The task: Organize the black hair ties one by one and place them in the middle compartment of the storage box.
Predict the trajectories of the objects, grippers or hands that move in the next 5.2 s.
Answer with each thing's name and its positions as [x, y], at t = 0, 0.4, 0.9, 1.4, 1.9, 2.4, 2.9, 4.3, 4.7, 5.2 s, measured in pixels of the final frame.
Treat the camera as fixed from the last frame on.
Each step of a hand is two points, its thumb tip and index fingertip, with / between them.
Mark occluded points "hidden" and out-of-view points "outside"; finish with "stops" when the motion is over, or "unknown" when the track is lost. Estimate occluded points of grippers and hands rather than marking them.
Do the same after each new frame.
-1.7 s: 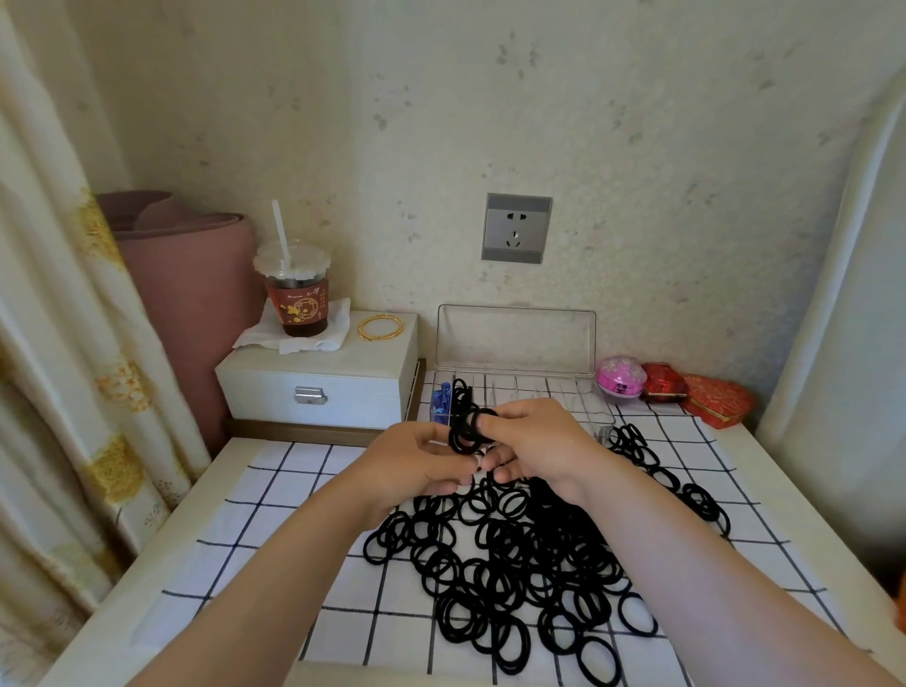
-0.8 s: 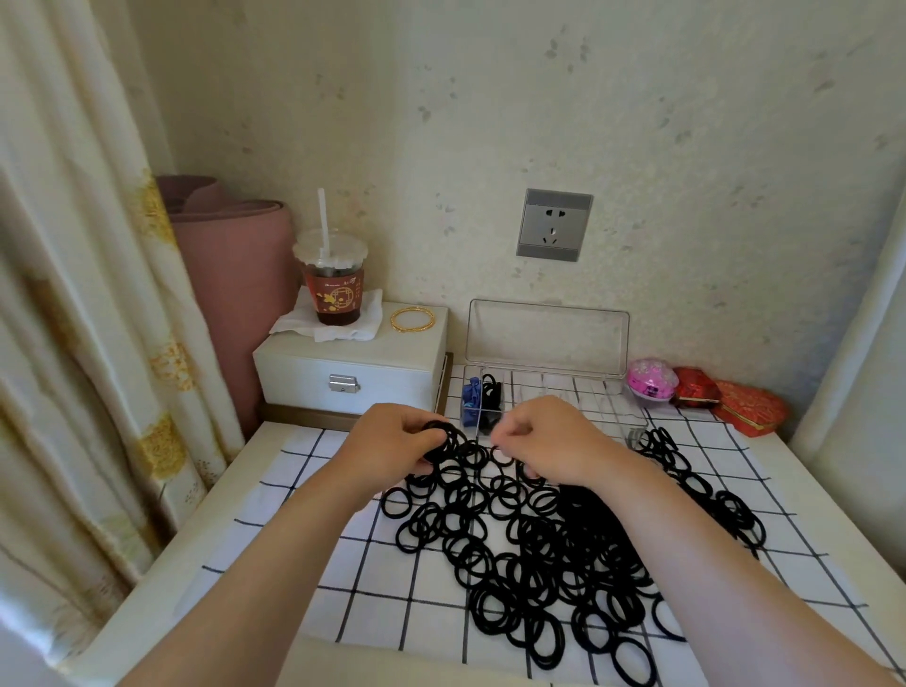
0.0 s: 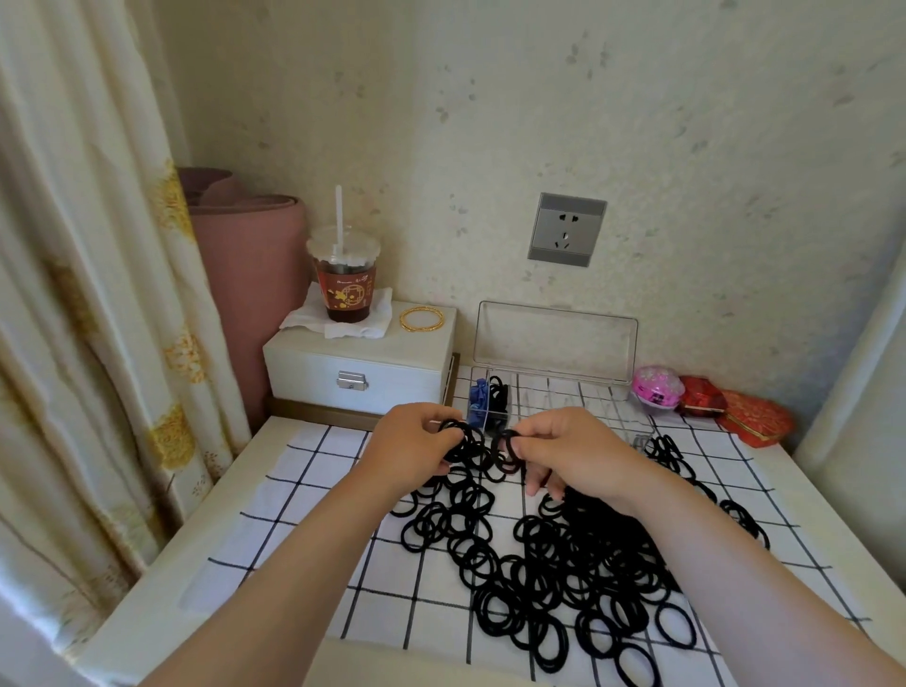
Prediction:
bunch of black hair ties: [460, 442] [498, 443] [497, 444] [506, 444] [507, 364] [494, 389] [498, 387] stops
left hand: [459, 430]/[466, 412] [505, 434]/[511, 424] [502, 444]/[515, 431] [507, 439]/[514, 423] [492, 405]/[491, 375] [490, 418]/[492, 393] [491, 417]/[492, 390] [489, 411]/[491, 385] [561, 513]/[555, 500] [527, 493]/[528, 480]
right hand: [508, 446]/[500, 451] [507, 431]/[508, 434] [504, 430]/[505, 421] [510, 436]/[501, 439] [504, 358]/[512, 360] [503, 381]/[511, 391] [502, 380]/[506, 379] [536, 398]/[510, 394] [594, 487]/[553, 483] [591, 507]/[549, 472]

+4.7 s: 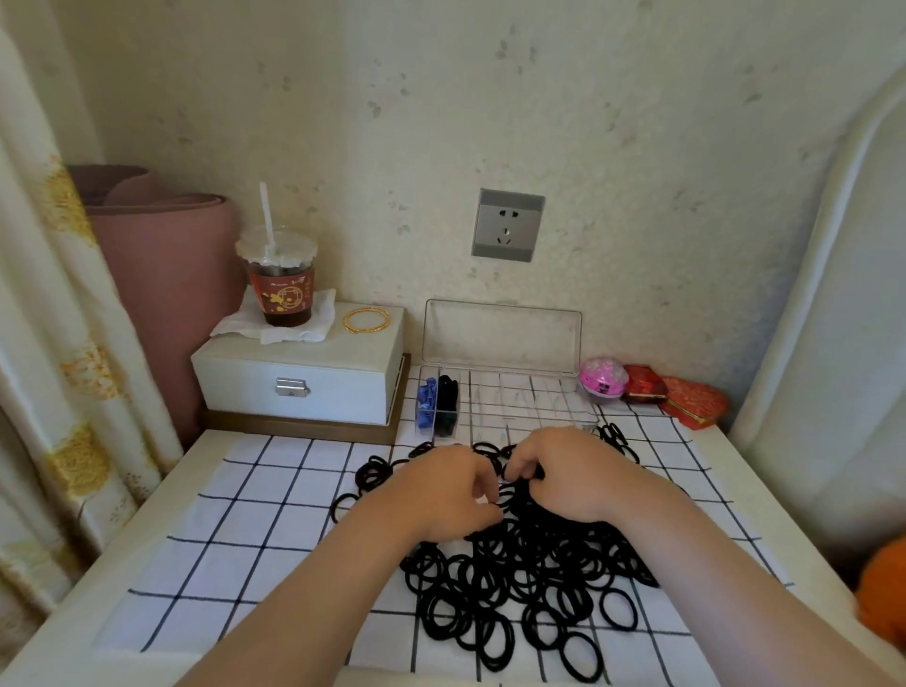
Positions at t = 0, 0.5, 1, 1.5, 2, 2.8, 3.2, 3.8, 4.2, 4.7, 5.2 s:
bunch of black hair ties: hidden [522, 487] [499, 445] [500, 438] [486, 435] [456, 447] [445, 437] [479, 437] [486, 440] [483, 440] [483, 412]
left hand: [506, 508]/[502, 495] [475, 490]/[477, 476] [494, 451]/[489, 420] [449, 433]/[453, 443] [481, 419]/[498, 432] [459, 444]/[457, 414] [446, 428]/[450, 403] [489, 430]/[495, 432] [493, 438]/[504, 434] [479, 444]/[486, 422] [462, 413]/[464, 405]
right hand: [540, 479]/[500, 478] [538, 499]/[497, 467] [497, 449]/[486, 425] [495, 440]/[494, 424] [488, 436]/[483, 416] [495, 494]/[511, 481] [494, 459]/[502, 470] [473, 430]/[473, 436] [490, 430]/[483, 444] [478, 433]/[471, 443] [481, 410]/[478, 412]

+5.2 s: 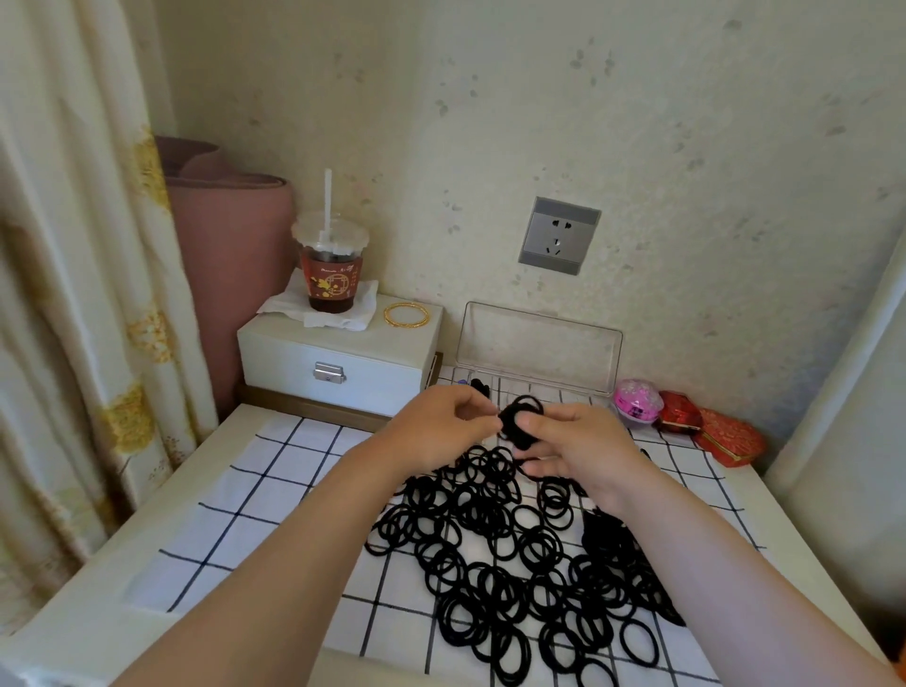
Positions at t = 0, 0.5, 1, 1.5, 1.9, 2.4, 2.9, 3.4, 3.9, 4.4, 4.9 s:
bunch of black hair ties: [521, 422] [492, 394] [500, 414] [493, 427] stops
bunch of black hair ties: hidden hidden hidden hidden hidden hidden [483, 472] [494, 439] [497, 455] [448, 441] [456, 453]
left hand: [499, 421]/[500, 412] [475, 434]/[478, 384] [483, 445]/[492, 391] [487, 439]/[492, 398] [477, 421]/[486, 401] [486, 502]/[463, 494] [470, 479]/[460, 496] [481, 446]/[479, 449] [506, 451]/[503, 458] [449, 431]/[457, 424] [457, 444]/[468, 436]
right hand: [518, 419]/[513, 421] [491, 394]/[507, 407] [510, 412]/[518, 422] [503, 431]/[504, 446] [526, 415]/[495, 409] [494, 507]/[516, 503] [493, 484]/[506, 496] [491, 442]/[482, 447] [502, 454]/[502, 472] [474, 494]/[467, 491] [473, 531]/[479, 533]

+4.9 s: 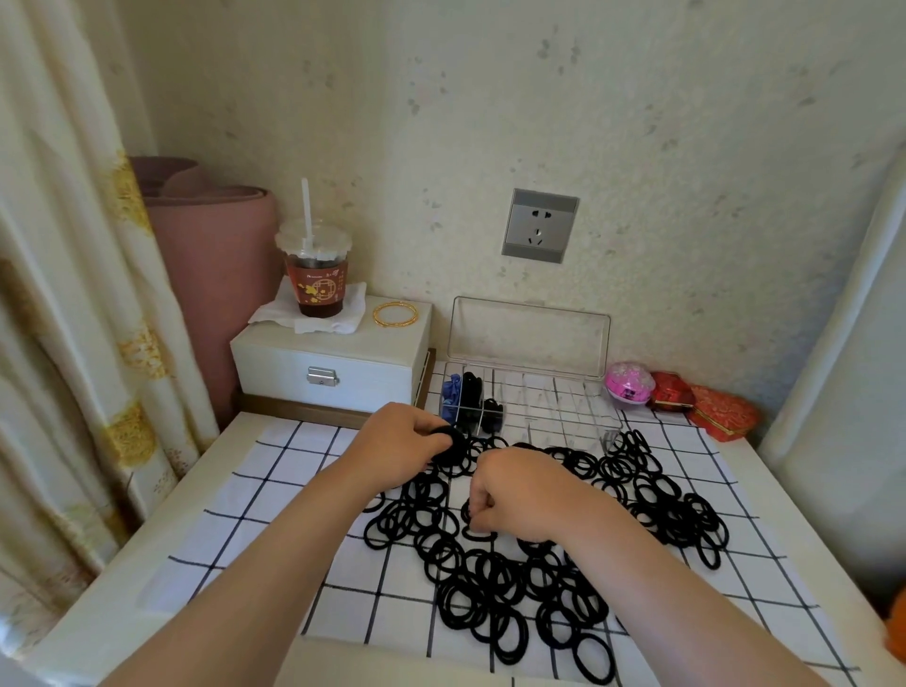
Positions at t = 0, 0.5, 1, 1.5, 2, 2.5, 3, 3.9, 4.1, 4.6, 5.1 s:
bunch of black hair ties: [449, 446] [458, 450] [483, 437] [482, 434] [496, 436] [498, 366] [486, 393] stops
pile of loose black hair ties: [538, 550] [538, 550] [538, 550] [538, 550] [538, 550] [538, 550] [538, 550] [538, 550] [538, 550] [548, 538] [548, 506]
left hand: [448, 438]/[460, 429] [456, 438]/[458, 420] [480, 435]/[491, 425] [480, 435]/[491, 417] [490, 422]/[492, 410] [471, 423]/[467, 376] [474, 428]/[471, 381] [470, 427]/[469, 381] [463, 432]/[468, 384] [456, 599]/[445, 471] [476, 513]/[460, 446]
right hand: [469, 520]/[475, 522] [478, 456]/[470, 457] [486, 422]/[479, 420] [483, 413]/[482, 402] [496, 433]/[486, 431] [491, 361]/[492, 364] [503, 393]/[502, 397] [494, 405]/[489, 412] [500, 407]/[476, 394] [463, 624]/[454, 502] [480, 525]/[486, 456]

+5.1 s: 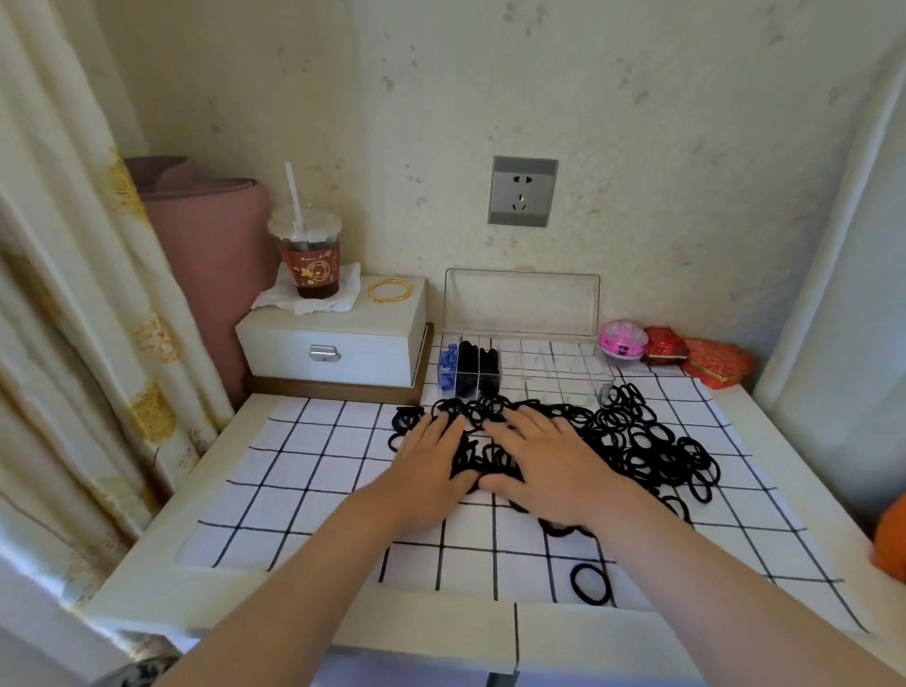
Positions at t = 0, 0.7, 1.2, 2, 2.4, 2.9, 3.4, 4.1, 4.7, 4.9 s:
bunch of black hair ties: hidden hidden [540, 482] [517, 493] [507, 456] [482, 403] [421, 408] [476, 399] [513, 400] [508, 405]
left hand: [477, 467]/[459, 408] [597, 562]/[583, 534] [550, 488]/[548, 488] [521, 482]/[529, 467] [505, 451]/[510, 443] [480, 393]/[489, 384] [424, 394]/[437, 385] [458, 399]/[467, 387] [515, 396]/[526, 388] [504, 402]/[519, 390]
right hand: [480, 476]/[484, 416] [548, 462]/[528, 456] [593, 485]/[563, 474] [565, 448]/[552, 448] [551, 511]/[522, 490] [537, 451]/[523, 444] [471, 448]/[432, 441] [495, 396]/[479, 388] [502, 397]/[505, 403] [506, 404]/[502, 408]

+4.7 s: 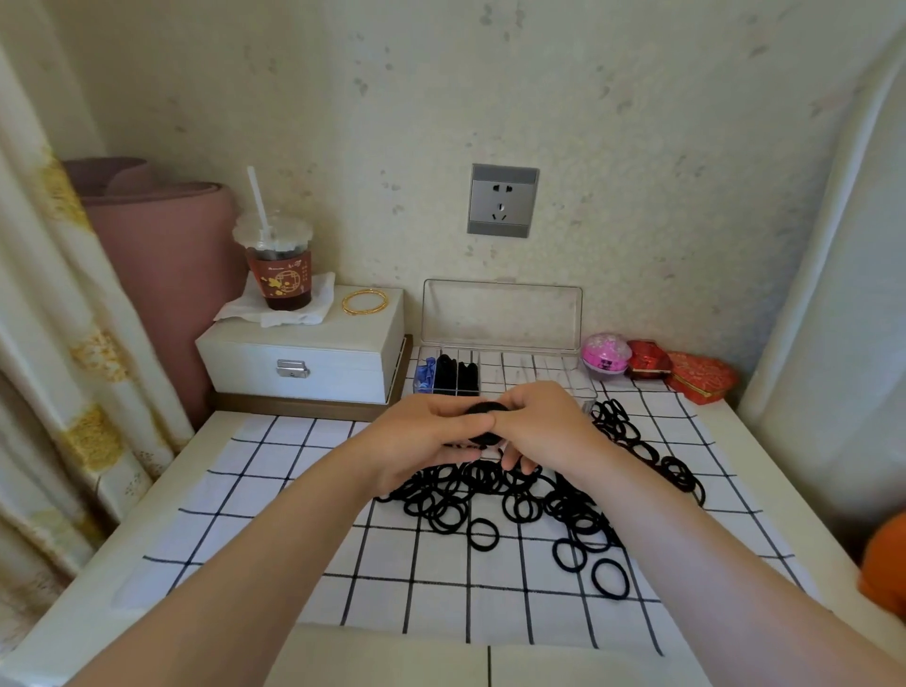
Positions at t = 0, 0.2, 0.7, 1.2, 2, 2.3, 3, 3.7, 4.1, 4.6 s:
bunch of black hair ties: [487, 424] [482, 428] [483, 419] [506, 402] [482, 392] stops
left hand: [491, 417]/[503, 408] [480, 424]/[496, 410] [478, 409]/[486, 391] [482, 385]/[489, 375] [463, 415]/[463, 371] [467, 413]/[464, 369] [468, 415]/[467, 369] [471, 407]/[471, 367] [439, 402]/[458, 396] [420, 467]/[443, 441]
right hand: [478, 417]/[481, 424] [482, 425]/[478, 429] [476, 404]/[473, 412] [498, 393]/[499, 397] [489, 379]/[505, 394] [514, 366]/[484, 355] [479, 373]/[483, 396] [496, 397]/[472, 388] [477, 403]/[451, 404] [477, 459]/[438, 457]

